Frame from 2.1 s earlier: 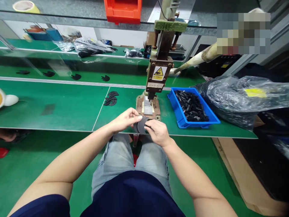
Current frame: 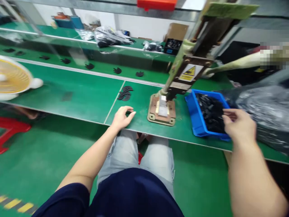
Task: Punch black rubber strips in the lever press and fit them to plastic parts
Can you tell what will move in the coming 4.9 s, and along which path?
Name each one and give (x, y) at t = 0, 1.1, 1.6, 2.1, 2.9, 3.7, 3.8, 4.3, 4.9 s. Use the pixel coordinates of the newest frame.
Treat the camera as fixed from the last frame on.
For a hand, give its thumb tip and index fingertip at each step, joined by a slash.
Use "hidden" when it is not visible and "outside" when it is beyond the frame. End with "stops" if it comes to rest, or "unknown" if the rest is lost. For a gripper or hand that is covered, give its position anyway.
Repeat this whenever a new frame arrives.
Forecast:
press lever handle: (248, 61) (248, 61) (246, 82) (210, 100) stops
black rubber strip: hidden (160, 109) (163, 105) (165, 105) (165, 105) (165, 105) (165, 105) hidden hidden
narrow curved black plastic part: (127, 89) (127, 89) (127, 89) (128, 89) (129, 88) (151, 102) (155, 102) (164, 102) (162, 107)
left hand: (134, 113)/(132, 110) (156, 109)/(157, 109) (160, 105)/(163, 106) (142, 92)/(143, 91) (129, 88)/(127, 88) (148, 104)/(149, 101) (151, 104)/(149, 103) (163, 103)/(158, 104) (166, 104)/(162, 105)

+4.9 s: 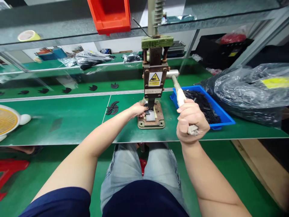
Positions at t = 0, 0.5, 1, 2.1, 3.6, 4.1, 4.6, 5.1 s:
press lever handle: (181, 96) (180, 96) (179, 95) (180, 97) (207, 51) stops
narrow curved black plastic part: (147, 112) (147, 109) (148, 109) (148, 109) (144, 111) (149, 131) (143, 127) hidden
black crescent plastic part: hidden hidden hidden (137, 106) (135, 111) (135, 135) (134, 139) (136, 137)
right hand: (179, 118)/(182, 124) (178, 119)/(182, 124) (178, 119)/(181, 123) (179, 119)/(182, 123) (178, 95)/(189, 81) (145, 132)/(146, 130) (145, 135)/(142, 134) (144, 137)/(142, 137)

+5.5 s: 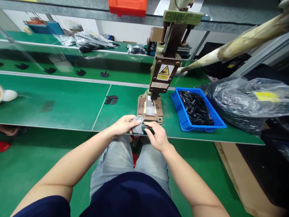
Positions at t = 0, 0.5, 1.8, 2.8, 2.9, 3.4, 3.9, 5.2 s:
press lever handle: (230, 49) (230, 49) (230, 49) (230, 49) (230, 49) (230, 49) (241, 49) (187, 94)
black crescent plastic part: (138, 126) hidden (123, 76) stops
black rubber strip: hidden hidden (194, 115) (153, 130) (152, 130) (153, 124) (150, 104) (151, 104)
narrow curved black plastic part: hidden hidden (113, 98) (113, 98) (113, 98) (113, 98) (113, 98) (112, 91)
right hand: (147, 130)/(145, 125) (183, 127)/(181, 123) (194, 115)/(193, 115) (157, 127)/(158, 125) (156, 127)/(157, 125) (159, 124)/(159, 120) outside/(263, 16) (183, 113)/(186, 119)

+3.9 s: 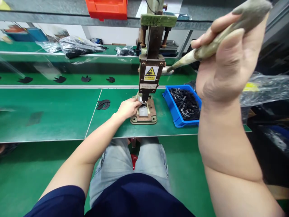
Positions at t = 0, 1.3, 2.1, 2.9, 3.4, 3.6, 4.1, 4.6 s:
press lever handle: (212, 47) (174, 93) stops
narrow curved black plastic part: (104, 102) (102, 95) (140, 106) (142, 106) stops
black crescent plastic part: hidden (100, 104) (100, 104) (100, 104) (98, 102) (98, 100) (126, 113) (136, 104)
left hand: (139, 106)/(142, 106) (102, 91)/(102, 97) (143, 102)/(138, 103) (140, 105)/(138, 105) (103, 106)/(98, 103) (100, 104)/(98, 102) (124, 113)/(124, 113) (138, 102)/(133, 104)
right hand: (247, 21)/(224, 17) (170, 111)/(175, 117) stops

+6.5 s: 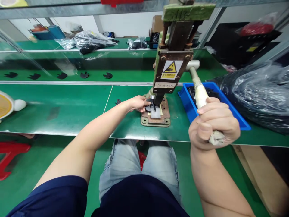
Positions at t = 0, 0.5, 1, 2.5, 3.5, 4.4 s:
press lever handle: (201, 95) (270, 30) (274, 28) stops
narrow curved black plastic part: (154, 107) (154, 105) (155, 124) (148, 122) hidden hidden
black crescent plastic part: (149, 104) (149, 103) (151, 120) (147, 126) (128, 78) (117, 74)
curved black plastic part: (118, 102) (118, 102) (118, 102) (118, 102) (118, 102) (144, 117)
left hand: (153, 104)/(147, 105) (152, 103)/(145, 106) (154, 124)/(142, 125) (150, 125)/(140, 131) (125, 80)/(127, 82) (144, 115)/(141, 113)
right hand: (202, 122)/(204, 128) (246, 77)/(268, 47) (151, 127)/(152, 124) (149, 132)/(149, 131) (176, 126)/(176, 122) (175, 127)/(173, 126)

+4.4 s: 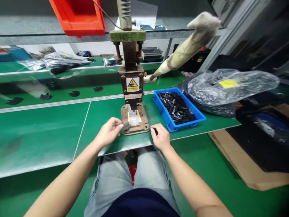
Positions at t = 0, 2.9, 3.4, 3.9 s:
curved black plastic part: (123, 126) hidden hidden (153, 129)
left hand: (122, 124)/(119, 123) (70, 142)/(66, 134) (74, 142)/(68, 134) unknown

